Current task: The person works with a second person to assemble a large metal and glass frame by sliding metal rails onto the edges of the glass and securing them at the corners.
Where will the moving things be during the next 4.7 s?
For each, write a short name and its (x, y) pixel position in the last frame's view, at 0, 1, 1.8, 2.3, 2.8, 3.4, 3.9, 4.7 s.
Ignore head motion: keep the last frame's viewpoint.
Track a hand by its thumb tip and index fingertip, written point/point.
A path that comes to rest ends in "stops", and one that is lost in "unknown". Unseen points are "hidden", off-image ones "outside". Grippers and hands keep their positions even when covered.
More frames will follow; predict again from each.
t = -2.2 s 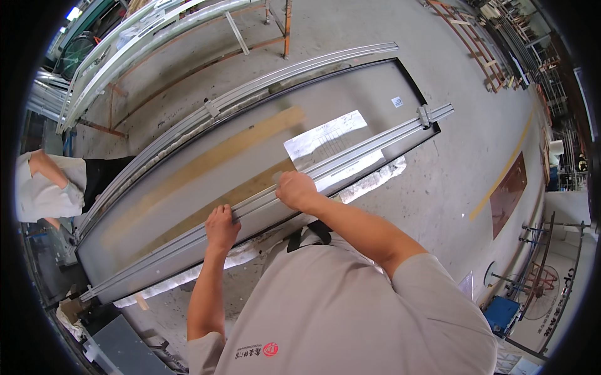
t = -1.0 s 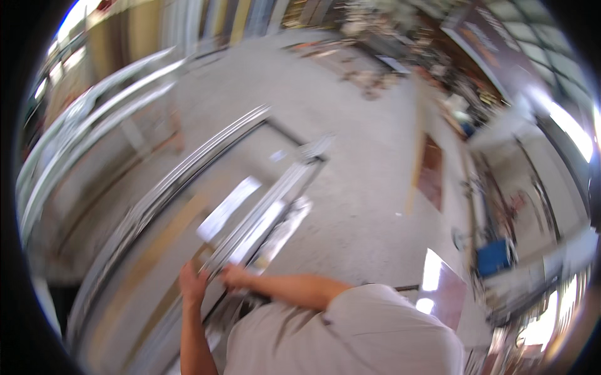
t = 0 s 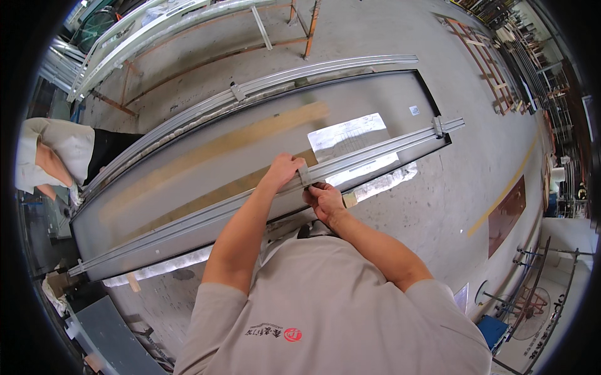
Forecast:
long aluminium rail with clamps: (205, 216) (200, 217) (179, 231) (185, 226) (198, 215) (194, 221) stops
left hand: (303, 160)/(296, 169) (290, 196)/(286, 179) (273, 189)/(265, 173) (271, 180)/(256, 174) (258, 184)/(249, 193) (240, 201)/(237, 200) (178, 225)/(173, 227) (177, 226)/(169, 228)
right hand: (311, 187)/(311, 185) (303, 179)/(314, 171) (285, 187)/(296, 179) (285, 187)/(286, 172) (290, 193)/(284, 176) (306, 189)/(298, 172) stops

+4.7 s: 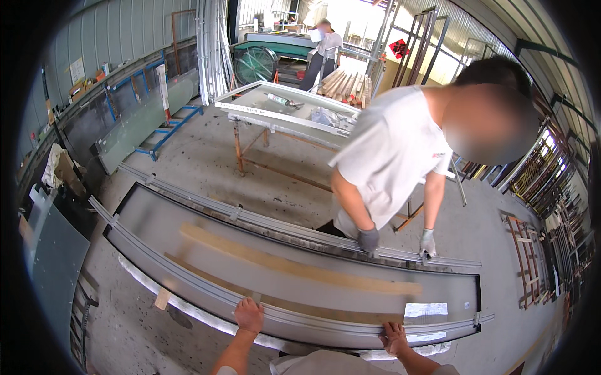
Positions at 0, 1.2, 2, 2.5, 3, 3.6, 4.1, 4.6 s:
long aluminium rail with clamps: (277, 316) (283, 315) (288, 319) (286, 317) (294, 318) (270, 310) (259, 309) (244, 301)
left hand: (260, 307)/(252, 303) (243, 313)/(238, 309) (248, 315)/(252, 320) (262, 304)/(257, 300) (271, 308)/(267, 306) (221, 299)/(221, 285) (219, 303)/(225, 288) (204, 283)/(210, 273)
right hand: (380, 339)/(385, 325) (380, 337)/(384, 323) (289, 334)/(286, 334) (268, 321)/(261, 323) (272, 319)/(271, 320) (262, 302)/(276, 297) (250, 297)/(261, 298) (223, 288)/(232, 286)

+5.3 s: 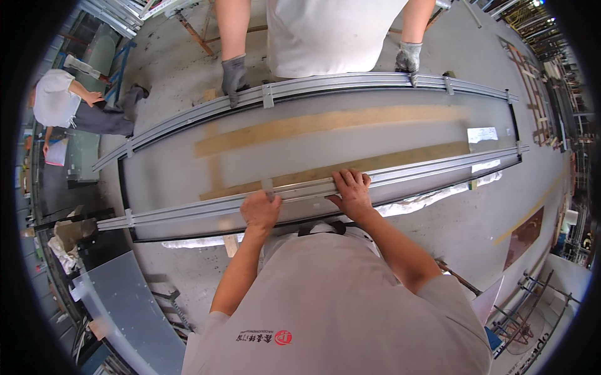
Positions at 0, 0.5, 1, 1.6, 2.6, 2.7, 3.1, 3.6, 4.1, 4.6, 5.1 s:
long aluminium rail with clamps: (315, 188) (257, 199) (313, 191) (340, 169) (418, 176) (418, 178) (364, 179) (355, 185) (329, 168) (340, 185) (399, 169)
left hand: (277, 199)/(267, 202) (204, 208)/(198, 213) (225, 209)/(219, 211) (207, 203)/(196, 195) (427, 179)/(427, 164) (425, 179)/(425, 164) (417, 181)/(410, 166) (417, 170)/(413, 163) (425, 158)/(422, 151) (431, 168)/(426, 160) (434, 166)/(430, 154)
right hand: (331, 199)/(336, 175) (331, 197)/(336, 174) (334, 199)/(339, 180) (353, 201)/(365, 178) (497, 165)/(498, 163) (498, 159)/(500, 157) (510, 152)/(514, 153) (502, 139)/(502, 142) (478, 145)/(478, 143) (457, 157)/(461, 149) (448, 167)/(450, 161)

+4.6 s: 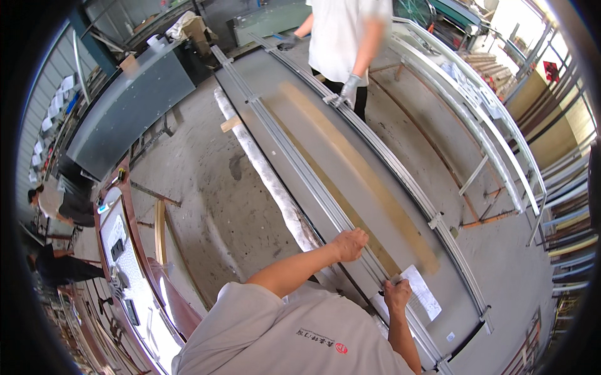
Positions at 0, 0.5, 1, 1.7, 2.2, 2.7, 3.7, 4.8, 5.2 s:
long aluminium rail with clamps: (302, 171) (334, 192) (352, 215) (325, 170) (299, 171) (303, 170) (299, 158) (269, 144) (260, 152)
left hand: (359, 252)/(363, 242) (361, 248)/(368, 236) (366, 255)/(358, 245) (358, 237)/(352, 232) (354, 239)/(347, 230) (274, 248)/(271, 246) (211, 181)/(213, 186) (232, 82)/(229, 89) (225, 91)/(224, 96)
right hand: (388, 283)/(399, 284) (371, 270)/(378, 271) (434, 360)/(436, 364) (434, 364)/(434, 366) (436, 325)/(446, 324) (355, 258)/(356, 256) (321, 179)/(310, 188) (328, 206)/(331, 214) (319, 219)/(322, 220)

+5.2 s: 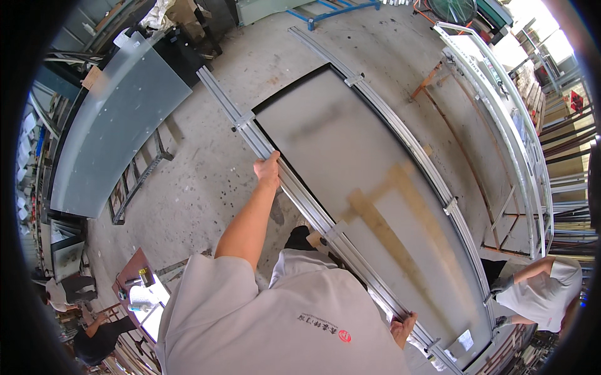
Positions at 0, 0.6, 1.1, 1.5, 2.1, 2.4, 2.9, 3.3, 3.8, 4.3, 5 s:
long aluminium rail with clamps: (362, 267) (360, 264) (353, 267) (352, 266) (350, 265) (351, 263) (352, 263) (352, 264) (353, 266) (347, 267) (367, 289)
left hand: (276, 153)/(272, 157) (275, 152)/(270, 154) (272, 155)/(266, 156) (273, 155)/(265, 156) (267, 157)/(266, 165) (229, 131)/(231, 135) (228, 126)/(231, 131) (232, 125)/(235, 130) (228, 125)/(231, 132) (306, 238)/(304, 241) (316, 232)/(326, 221)
right hand: (412, 312)/(410, 309) (408, 313)/(403, 311) (402, 315)/(399, 310) (403, 315)/(399, 309) (402, 316)/(399, 309) (404, 317)/(401, 310) (406, 315)/(402, 310) (405, 317)/(401, 311) (404, 317)/(401, 311) (401, 315)/(396, 308) (386, 301)/(378, 304)

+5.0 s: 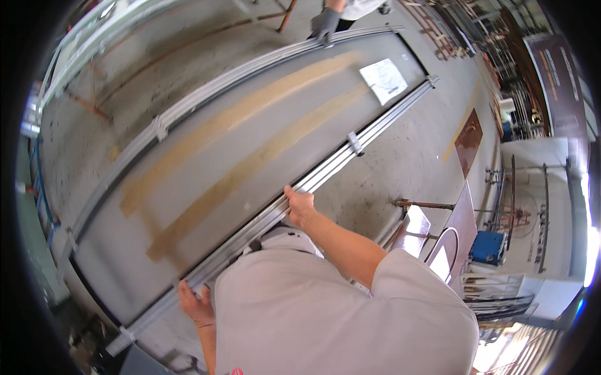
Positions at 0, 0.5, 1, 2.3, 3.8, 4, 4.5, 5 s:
long aluminium rail with clamps: (263, 222) (270, 208) (268, 201) (350, 140) (345, 152) (357, 144) stops
left hand: (198, 288)/(184, 281) (193, 260)/(191, 252) (203, 256)/(194, 249) (337, 191)/(341, 179) (271, 221)/(255, 209) (280, 214)/(267, 202) (286, 202)/(272, 192) (287, 197)/(273, 187)
right hand: (286, 189)/(291, 194) (285, 182)/(293, 194) (302, 164)/(309, 177) (328, 164)/(327, 171) (426, 91)/(422, 93) stops

